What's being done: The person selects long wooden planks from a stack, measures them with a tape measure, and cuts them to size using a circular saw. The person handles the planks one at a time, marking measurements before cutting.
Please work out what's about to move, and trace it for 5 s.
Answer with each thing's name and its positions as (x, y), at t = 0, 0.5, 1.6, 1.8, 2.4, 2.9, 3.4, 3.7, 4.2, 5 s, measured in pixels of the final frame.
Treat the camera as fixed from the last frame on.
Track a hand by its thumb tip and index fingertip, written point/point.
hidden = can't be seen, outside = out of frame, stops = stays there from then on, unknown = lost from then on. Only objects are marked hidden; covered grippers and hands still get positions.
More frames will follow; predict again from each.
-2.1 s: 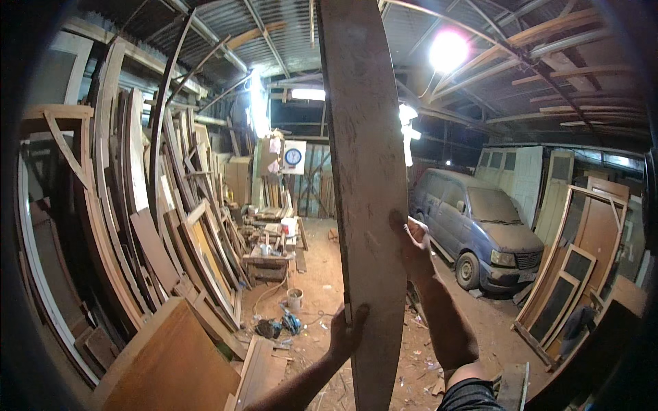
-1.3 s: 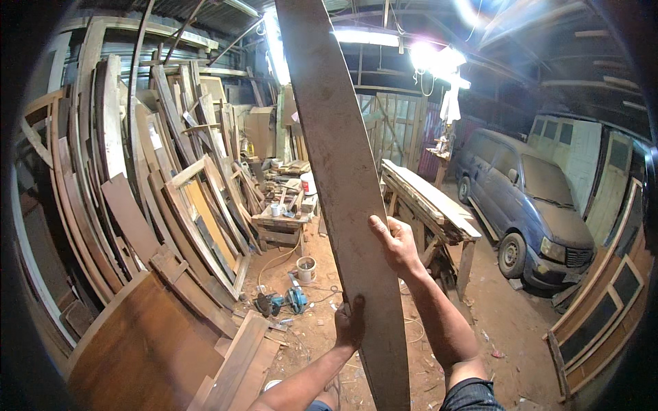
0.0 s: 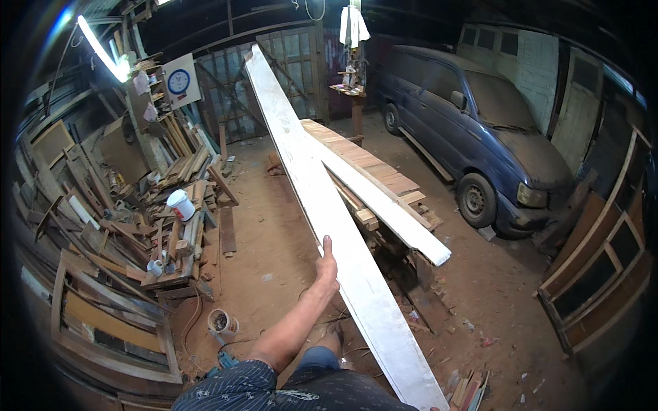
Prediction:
long white plank: (327, 211) (340, 190) (355, 178) (354, 181) hidden hidden hidden hidden hidden hidden
left hand: (327, 237)/(339, 249) (341, 213)/(347, 226) (366, 201)/(355, 201) (366, 204)/(355, 200) (295, 277)/(302, 281) (284, 336)/(269, 334) unknown
right hand: (432, 409)/(438, 403) (446, 342)/(462, 334) (394, 199)/(404, 209) (389, 196)/(401, 199) (373, 236)/(372, 230) (283, 334)/(277, 343) outside/(270, 408) outside unknown

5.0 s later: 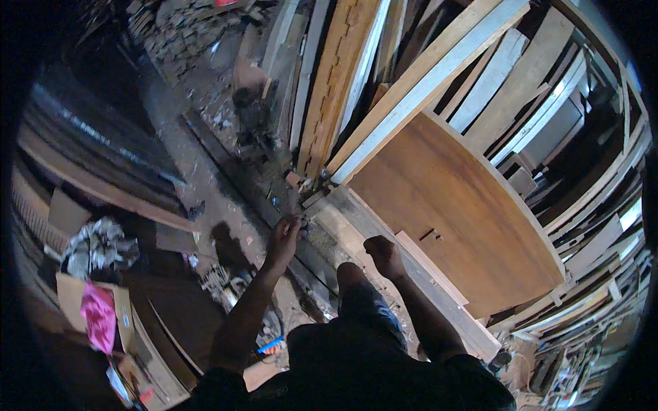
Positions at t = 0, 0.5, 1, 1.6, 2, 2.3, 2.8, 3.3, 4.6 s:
notched varnished brown boards: (339, 62) (339, 62) (339, 62) (377, 13) (376, 11) (333, 23) (312, 26) (369, 5) (483, 79)
left hand: (296, 221)/(301, 218) (338, 67)/(338, 68) (371, 19)/(365, 18) (355, 1)/(350, 3) (348, 3)/(351, 10) (318, 33)/(319, 37) (300, 36)/(304, 42) (333, 10)/(339, 21) (442, 45)/(436, 52)
right hand: (367, 247)/(366, 245) (355, 94)/(358, 94) (381, 41)/(384, 46) (373, 7)/(383, 16) (372, 12)/(379, 21) (352, 21)/(359, 27) (337, 28)/(346, 35) (378, 2)/(386, 19) (495, 64)/(489, 67)

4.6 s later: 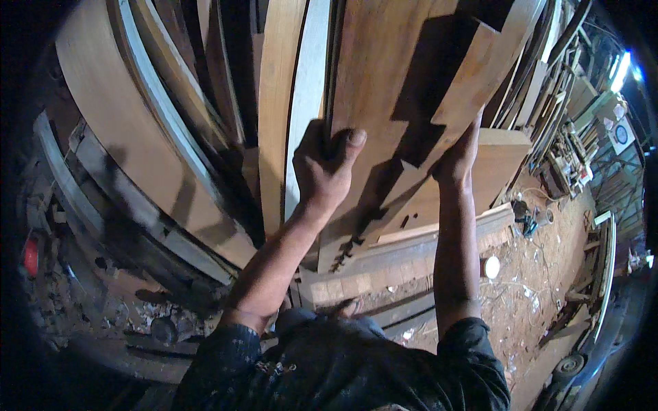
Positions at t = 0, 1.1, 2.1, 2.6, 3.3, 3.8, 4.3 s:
notched varnished brown boards: (416, 103) (334, 49) (328, 25) (328, 16) (307, 12) stops
wide pale veneer board: (139, 144) (139, 144) (139, 144) (139, 144) (107, 97) (76, 122) (79, 144)
left hand: (361, 134)/(340, 143) (304, 69)/(295, 73) (303, 66)/(296, 71) (270, 72)/(257, 69) (119, 137)/(122, 145) (122, 213)/(127, 213) (66, 199)/(82, 183)
right hand: (479, 108)/(442, 94) (368, 43)/(363, 59) (357, 40)/(355, 56) (360, 40)/(356, 53) (124, 123)/(145, 108) (154, 199)/(162, 193) (130, 195)/(156, 176)

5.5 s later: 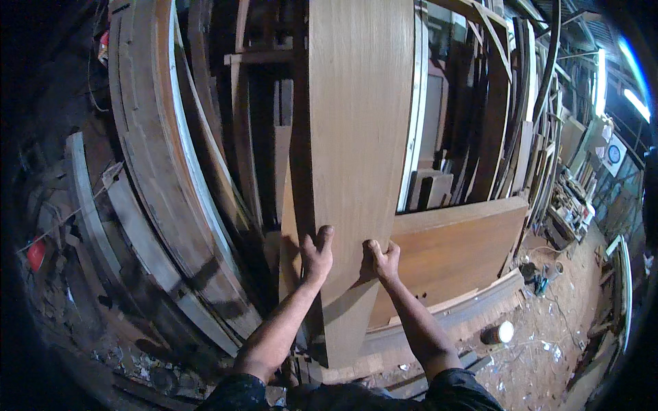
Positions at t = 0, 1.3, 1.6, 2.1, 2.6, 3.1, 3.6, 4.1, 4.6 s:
wide pale veneer board: (356, 164) (338, 128) (338, 128) (338, 128) (338, 128) (338, 128) (338, 128) hidden hidden
dusty gray notched boards: (159, 175) (159, 175) (159, 171) (163, 163) (145, 162) (126, 213) (194, 234) (332, 255) (365, 216)
left hand: (330, 228)/(326, 234) (186, 199)/(178, 196) (141, 191)/(144, 193) (142, 190)/(151, 192) (134, 210)/(146, 207) (128, 251)/(140, 244) (119, 210)/(129, 195) (242, 258)/(242, 241) (290, 258)/(293, 248)
right hand: (371, 241)/(372, 244) (294, 209)/(308, 196) (183, 198)/(195, 186) (165, 191)/(192, 180) (168, 213)/(188, 201) (173, 266)/(193, 250) (226, 240)/(253, 224) (392, 273)/(384, 260) (401, 268)/(397, 251)

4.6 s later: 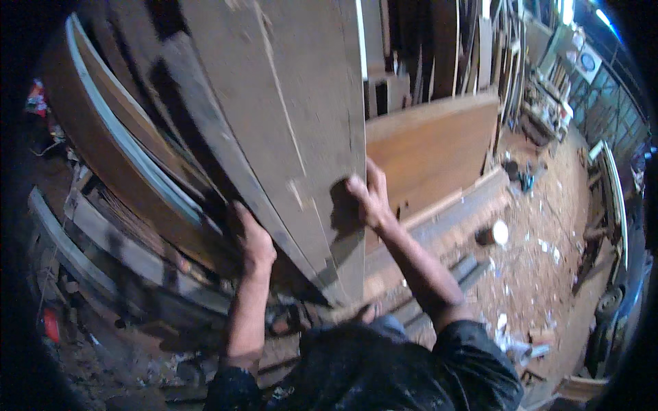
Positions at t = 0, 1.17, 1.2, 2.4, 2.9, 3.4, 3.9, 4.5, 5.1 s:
dusty gray notched boards: (288, 134) (274, 83) (282, 83) (238, 74) stops
smooth orange-brown board: (108, 159) (108, 159) (108, 159) (114, 159) (128, 174) (133, 146) (162, 103) (174, 94) (175, 102)
pair of chipped white planks: (134, 154) (134, 154) (134, 154) (134, 154) (134, 154) (134, 154) (134, 154) (114, 134) (123, 136)
left hand: (230, 205)/(237, 192) (286, 132)/(253, 136) (289, 132)/(256, 136) (110, 183)/(116, 182) (137, 227)/(146, 228) (121, 170)/(133, 177) (158, 157)/(161, 164) (126, 159)/(113, 171) (123, 172)/(124, 176)
right hand: (345, 183)/(342, 164) (312, 112)/(326, 115) (313, 112)/(325, 114) (119, 178)/(126, 170) (135, 191)/(141, 186) (127, 121)/(140, 128) (162, 122)/(169, 122) (182, 97)/(192, 103) (167, 109)/(181, 100)

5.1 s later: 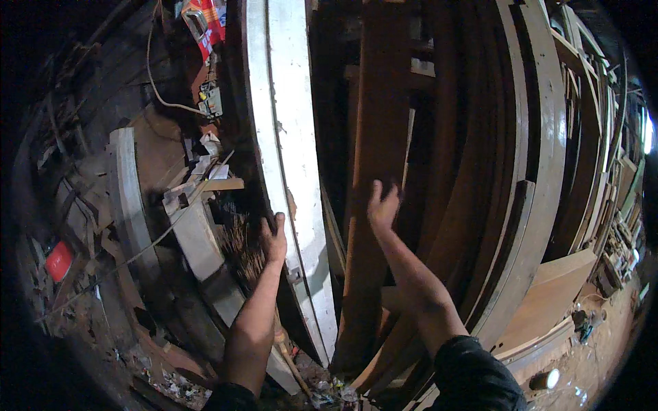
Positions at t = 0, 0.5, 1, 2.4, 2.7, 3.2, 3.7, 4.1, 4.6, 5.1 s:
smooth orange-brown board: (375, 175) (388, 188) (388, 188) hidden hidden hidden hidden hidden hidden hidden
pair of chipped white planks: (293, 170) (304, 175) (254, 191) (391, 188) (373, 178) (370, 177) (386, 175) (386, 175) (386, 175) hidden
dusty white plank: hidden hidden hidden (282, 161) (282, 161) (276, 132) (308, 128) (311, 146) (553, 407) hidden
left hand: (280, 215)/(270, 215) (290, 227)/(270, 229) (273, 309)/(272, 304) (366, 244)/(355, 243) (353, 243)/(341, 230) (307, 175)/(262, 164) (330, 189)/(278, 170) (293, 237)/(288, 240) (264, 233)/(272, 234) (313, 317)/(315, 294)
right hand: (378, 183)/(392, 180) (322, 210)/(318, 214) (310, 281)/(307, 268) (400, 228)/(404, 232) (372, 226)/(388, 231) (365, 237)/(374, 251) (356, 224)/(387, 209) (327, 201)/(334, 218) (331, 174)/(361, 194) (586, 307)/(552, 290)

